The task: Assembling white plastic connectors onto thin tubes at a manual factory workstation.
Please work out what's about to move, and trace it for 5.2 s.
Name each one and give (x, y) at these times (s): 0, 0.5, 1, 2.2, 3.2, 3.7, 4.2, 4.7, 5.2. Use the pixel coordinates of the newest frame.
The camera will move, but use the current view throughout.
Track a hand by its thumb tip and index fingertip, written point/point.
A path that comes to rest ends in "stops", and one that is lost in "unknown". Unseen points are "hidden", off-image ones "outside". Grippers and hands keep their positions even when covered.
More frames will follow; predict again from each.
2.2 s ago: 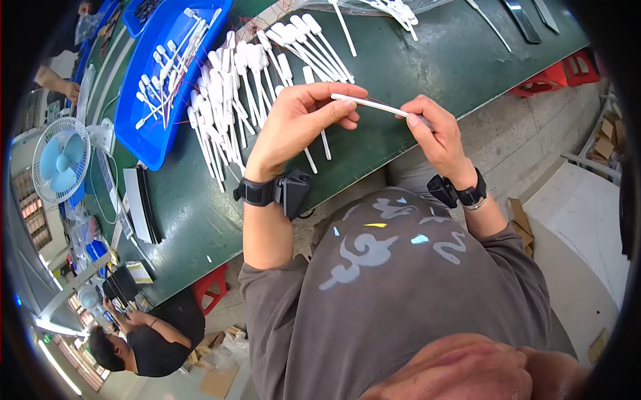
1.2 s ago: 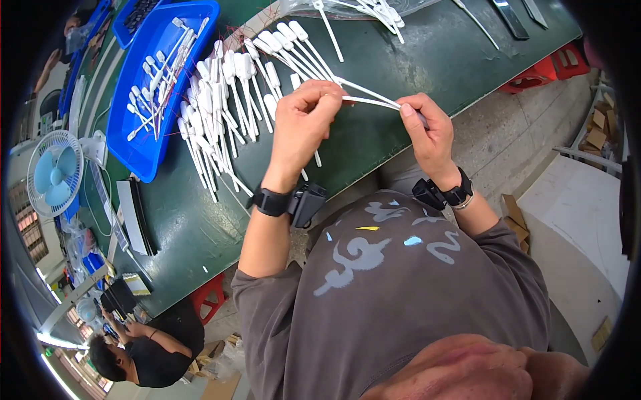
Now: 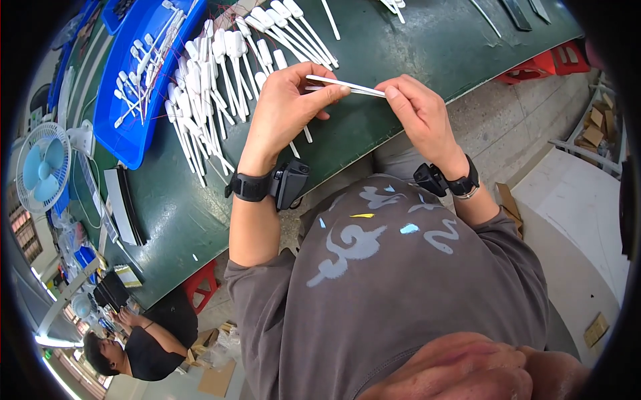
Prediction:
white plastic stem with wide head and red wire: (365, 90) (370, 95) (372, 98) (378, 81) (360, 76) (372, 84) (373, 77) (379, 80) (388, 105)
left hand: (341, 89)/(335, 85) (340, 90)/(338, 84) (338, 90)/(339, 83) (335, 68)/(345, 57) (329, 63)/(314, 33) (334, 65)/(314, 32) (334, 63)/(315, 30) (337, 67)/(342, 58) (351, 72)/(358, 69)
right hand: (389, 90)/(385, 94) (391, 95)/(386, 109) (387, 103)/(379, 117) (397, 95)/(394, 99) (382, 86)/(375, 81) (385, 92)/(375, 91) (390, 86)/(381, 70) (396, 92)/(387, 80) (386, 90)/(374, 97)

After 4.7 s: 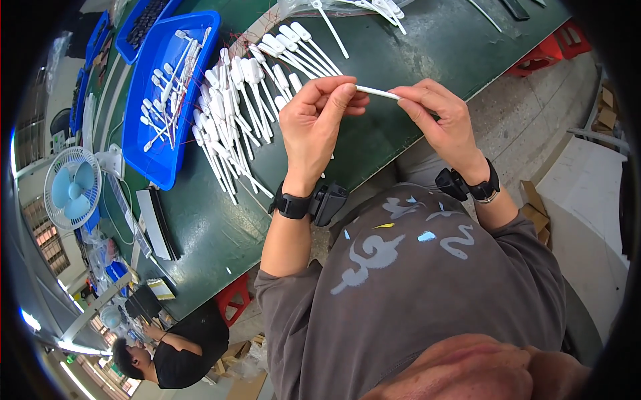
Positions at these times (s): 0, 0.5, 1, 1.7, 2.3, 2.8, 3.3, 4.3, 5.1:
white plastic stem with wide head and red wire: (389, 95) (399, 118) (389, 119) (388, 93) (393, 110) (389, 113) (386, 117) (397, 129) (386, 97)
left hand: (347, 87)/(351, 78) (360, 92)/(367, 86) (357, 86)/(360, 92) (382, 105)/(377, 97) (385, 114)/(389, 105) (384, 113)/(386, 112) (386, 117)/(379, 118) (393, 128)/(391, 127) (382, 109)/(377, 101)
right hand: (406, 104)/(396, 93) (395, 105)/(385, 112) (387, 89)/(372, 97) (406, 83)/(387, 77) (401, 86)/(385, 83) (395, 94)/(381, 86) (391, 101)/(378, 93) (405, 92)/(388, 83) (420, 85)/(405, 72)

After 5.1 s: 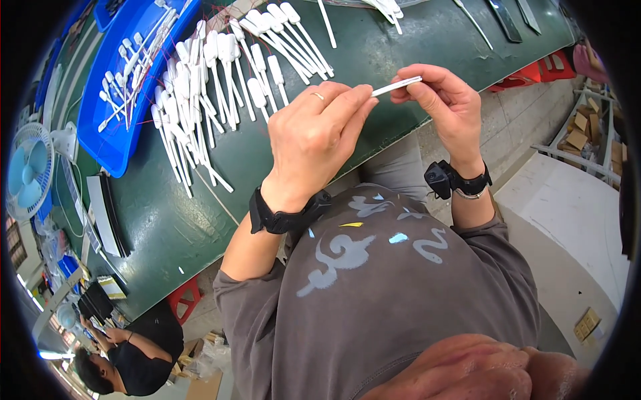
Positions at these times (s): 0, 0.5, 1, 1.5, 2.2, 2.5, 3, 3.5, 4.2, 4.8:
white plastic stem with wide head and red wire: (375, 93) (378, 97) (373, 98) (354, 100) (364, 92) (365, 93) (360, 99) (371, 96) (372, 89) (372, 97)
left hand: (368, 106)/(365, 96) (371, 105)/(373, 92) (370, 105)/(366, 101) (346, 86)/(338, 72) (341, 80)/(341, 64) (341, 80)/(342, 64) (337, 87)/(337, 77) (344, 82)/(347, 71) (343, 79)/(348, 67) (360, 97)/(358, 90)
right hand: (413, 87)/(399, 72) (401, 97)/(391, 84) (392, 90)/(381, 78) (370, 87)/(341, 82) (371, 93)/(361, 114) (371, 93)/(362, 115) (365, 101)/(356, 113) (375, 94)/(367, 119) (376, 94)/(373, 87) (378, 100)/(377, 92)

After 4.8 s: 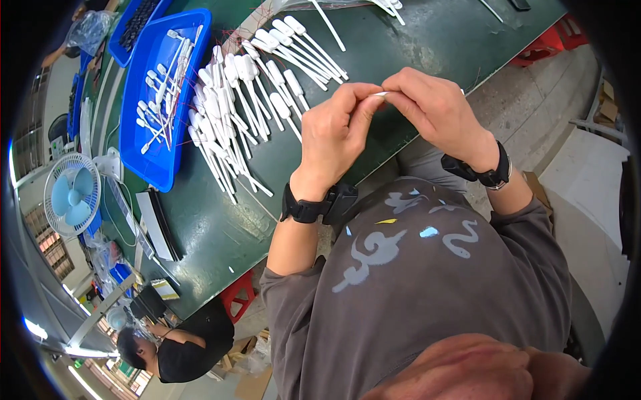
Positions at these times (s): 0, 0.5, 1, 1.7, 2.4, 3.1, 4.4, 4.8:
white plastic stem with wide head and red wire: (386, 94) (395, 121) (391, 108) (385, 91) (390, 106) (369, 99) (367, 81) (367, 86)
left hand: (374, 97)/(372, 89) (357, 83)/(360, 90) (377, 99)/(364, 109) (333, 83)/(332, 90) (382, 113)/(381, 104) (361, 85)/(384, 96) (341, 88)/(359, 73) (348, 92)/(367, 76)
right hand: (392, 96)/(390, 89) (380, 96)/(375, 113) (385, 106)/(378, 118) (414, 100)/(402, 100) (404, 106)/(395, 95) (409, 58)/(383, 55) (443, 62)/(409, 60) (407, 103)/(388, 90)

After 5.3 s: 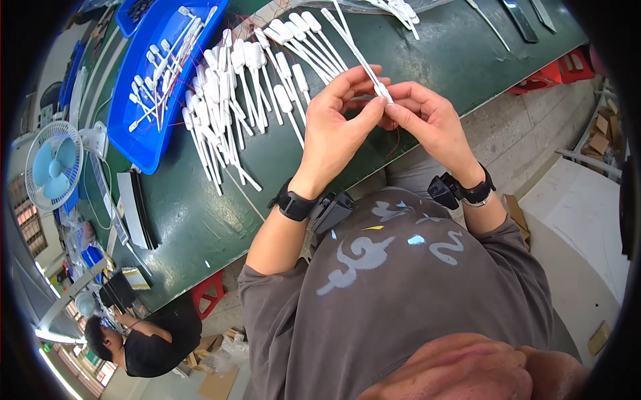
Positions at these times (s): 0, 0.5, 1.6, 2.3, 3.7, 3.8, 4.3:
white plastic stem with wide head and red wire: (361, 58) (358, 63) (345, 78) (347, 75) (370, 85) stops
left hand: (381, 101)/(376, 71) (380, 103)/(379, 78) (362, 96)/(363, 86) (363, 96)/(365, 81) (384, 107)/(382, 89) (385, 109)/(384, 93) (385, 118)/(384, 106)
right hand: (392, 107)/(379, 96) (390, 110)/(379, 100) (384, 119)/(375, 110) (385, 119)/(376, 111) (398, 104)/(387, 123) (398, 106)/(387, 127) (397, 109)/(380, 132)

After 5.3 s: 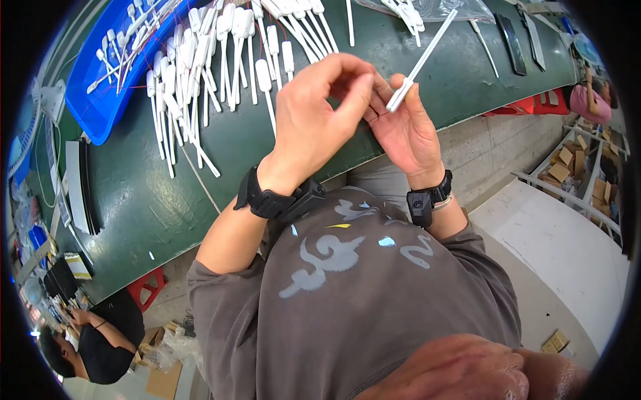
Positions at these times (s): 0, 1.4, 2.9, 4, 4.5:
white plastic stem with wide head and red wire: (421, 62) (402, 55) (418, 58) (453, 110) (448, 118)
left hand: (369, 84)/(364, 75) (379, 103)/(377, 108) (389, 108)/(384, 89) (394, 129)/(395, 116) (395, 124)/(395, 108)
right hand: (413, 84)/(383, 80) (405, 91)/(370, 82) (415, 82)/(385, 68) (407, 128)/(406, 109) (411, 123)/(412, 106)

